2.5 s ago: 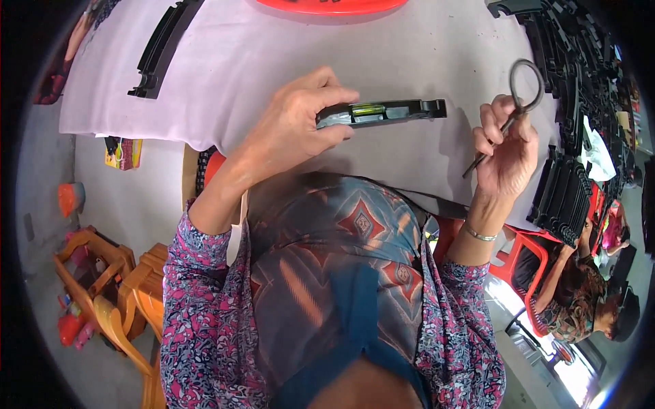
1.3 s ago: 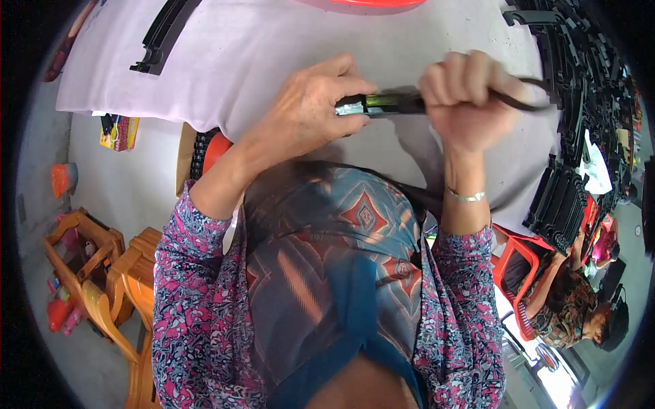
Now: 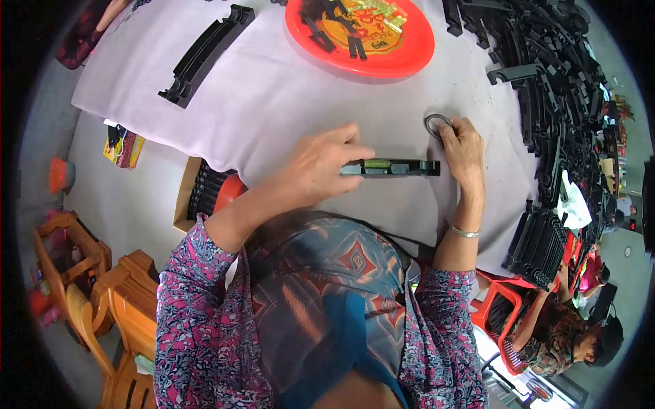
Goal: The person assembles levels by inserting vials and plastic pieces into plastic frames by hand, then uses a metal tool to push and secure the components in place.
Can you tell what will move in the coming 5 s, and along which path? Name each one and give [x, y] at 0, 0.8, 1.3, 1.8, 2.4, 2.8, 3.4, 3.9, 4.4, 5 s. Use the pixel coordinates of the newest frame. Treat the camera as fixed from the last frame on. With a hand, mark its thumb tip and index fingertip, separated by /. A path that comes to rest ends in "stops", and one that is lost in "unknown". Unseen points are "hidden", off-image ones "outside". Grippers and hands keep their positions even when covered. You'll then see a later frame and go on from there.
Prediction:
small black plastic insert: [361, 49] [361, 49] [364, 45] [370, 48] [364, 57] [363, 63] [374, 97] [370, 136] [390, 151] [380, 161]
right hand: [443, 126]/[446, 131] [372, 54]/[369, 35] [372, 56]/[369, 41] [378, 56]/[383, 49] [382, 63]/[381, 56] [375, 63]/[376, 58] [383, 98]/[387, 94] [375, 138]/[377, 134] [407, 149]/[403, 152] [401, 157]/[397, 165]

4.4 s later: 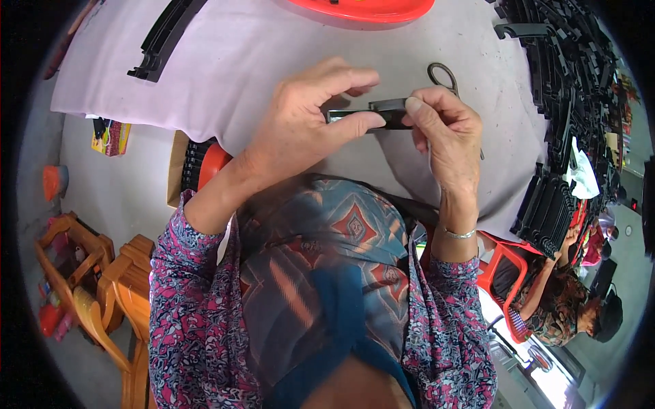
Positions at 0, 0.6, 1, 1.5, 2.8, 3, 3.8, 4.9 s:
black plastic level frame with green vial: [387, 121] [368, 127] [365, 127] [361, 127] [375, 122] stops
small black plastic insert: [389, 104] [379, 116] [375, 116] [377, 115] [377, 114] [376, 114] hidden hidden
left hand: [366, 115]/[374, 82] [355, 132]/[365, 100] [355, 133]/[363, 99] [354, 134]/[366, 100] [341, 132]/[364, 119] [343, 133]/[366, 121] [344, 132]/[362, 122] [343, 134]/[356, 121]
right hand: [410, 102]/[405, 106] [402, 112]/[398, 121] [396, 115]/[395, 127] [399, 113]/[401, 124] [401, 119]/[401, 124] [399, 124]/[402, 124] [389, 110]/[388, 105] [386, 107]/[383, 103]

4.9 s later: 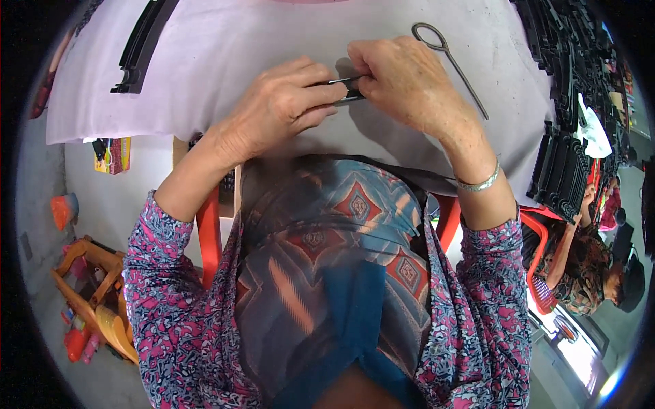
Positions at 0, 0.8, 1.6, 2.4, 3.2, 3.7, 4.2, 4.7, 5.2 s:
metal rod tool with loop handle: [455, 65] [456, 66] [467, 66] [450, 43] [448, 53] stops
left hand: [328, 109]/[339, 93] [349, 111]/[363, 92] [348, 105]/[358, 88] [345, 108]/[361, 89] [346, 107]/[360, 89] [343, 105]/[358, 90] [343, 104]/[358, 89] stops
right hand: [370, 74]/[366, 72] [457, 64]/[464, 62] [462, 64]/[448, 46] [501, 17]/[447, 48] [491, 27]/[445, 62] [494, 24]/[451, 58] [492, 28]/[458, 58] [484, 31]/[453, 59] [478, 28]/[451, 55]

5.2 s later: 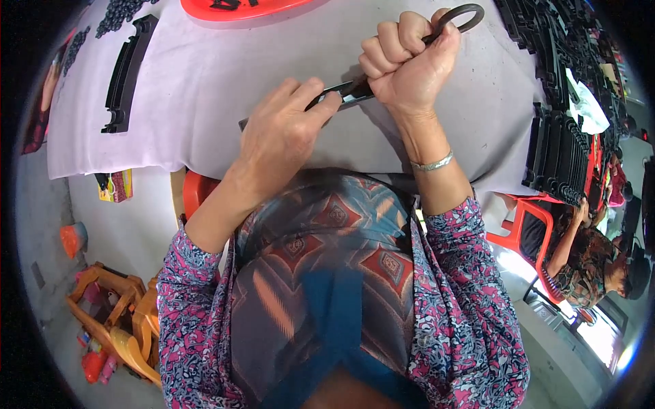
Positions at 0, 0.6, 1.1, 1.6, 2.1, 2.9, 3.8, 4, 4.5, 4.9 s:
black plastic level frame with green vial: [327, 97] [323, 97] [322, 97] [324, 98] [323, 99] [332, 99] [314, 98] [318, 113] [332, 133] [328, 130]
metal rod tool with loop handle: [414, 50] [413, 52] [417, 54] [421, 55] [416, 52] [431, 51] [354, 159] [446, 119] [434, 83] [423, 90]
left hand: [319, 114]/[331, 99] [316, 115]/[329, 97] [315, 116]/[328, 99] [315, 116]/[330, 99] [319, 116]/[330, 98] [317, 113]/[329, 91] [315, 109]/[303, 61] [324, 124]/[312, 80] [329, 148]/[338, 114] [330, 149]/[341, 133]

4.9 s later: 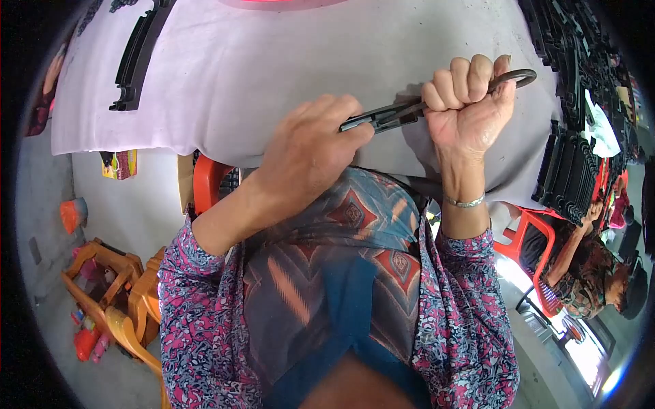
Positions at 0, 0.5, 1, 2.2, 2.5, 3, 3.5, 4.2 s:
metal rod tool with loop handle: [450, 96] [449, 95] [446, 93] [448, 91] [445, 90] [449, 92] [445, 92] [448, 82]
right hand: [521, 69]/[477, 95] [506, 60]/[473, 92] [495, 56]/[465, 88] [497, 55]/[466, 87] [494, 52]/[464, 88] [504, 56]/[470, 89] [497, 54]/[468, 88] [478, 42]/[459, 79]

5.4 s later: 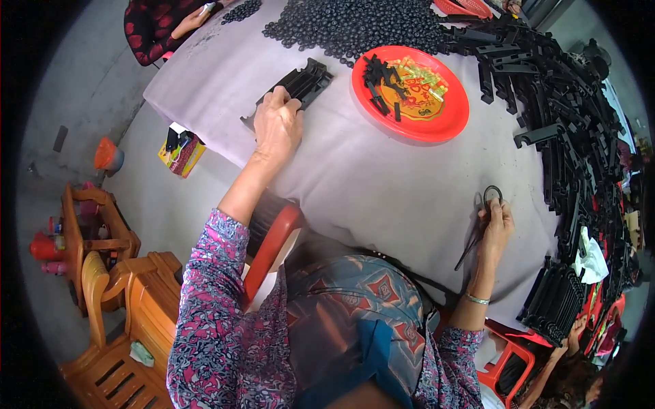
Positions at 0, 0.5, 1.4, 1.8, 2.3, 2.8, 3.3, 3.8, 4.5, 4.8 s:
empty black plastic level frame: [538, 135] [538, 135] [538, 135] [538, 135] [536, 136] [536, 133] [528, 125] [424, 196] [411, 196] [411, 199]
left hand: [299, 114]/[298, 109] [298, 105]/[296, 103] [361, 157]/[366, 142] [376, 181]/[378, 171] [383, 194]/[365, 200] [390, 193]/[368, 199] [387, 198]/[362, 201] [393, 193]/[384, 145] [386, 199]/[394, 172] [385, 203]/[396, 175]
right hand: [497, 196]/[492, 213] [484, 198]/[483, 214] [473, 205]/[487, 201] [497, 180]/[500, 180] [519, 132]/[518, 143] [522, 137]/[523, 142] [518, 150]/[517, 146] [466, 218]/[462, 209] [458, 133]/[457, 131] [448, 102]/[448, 96]

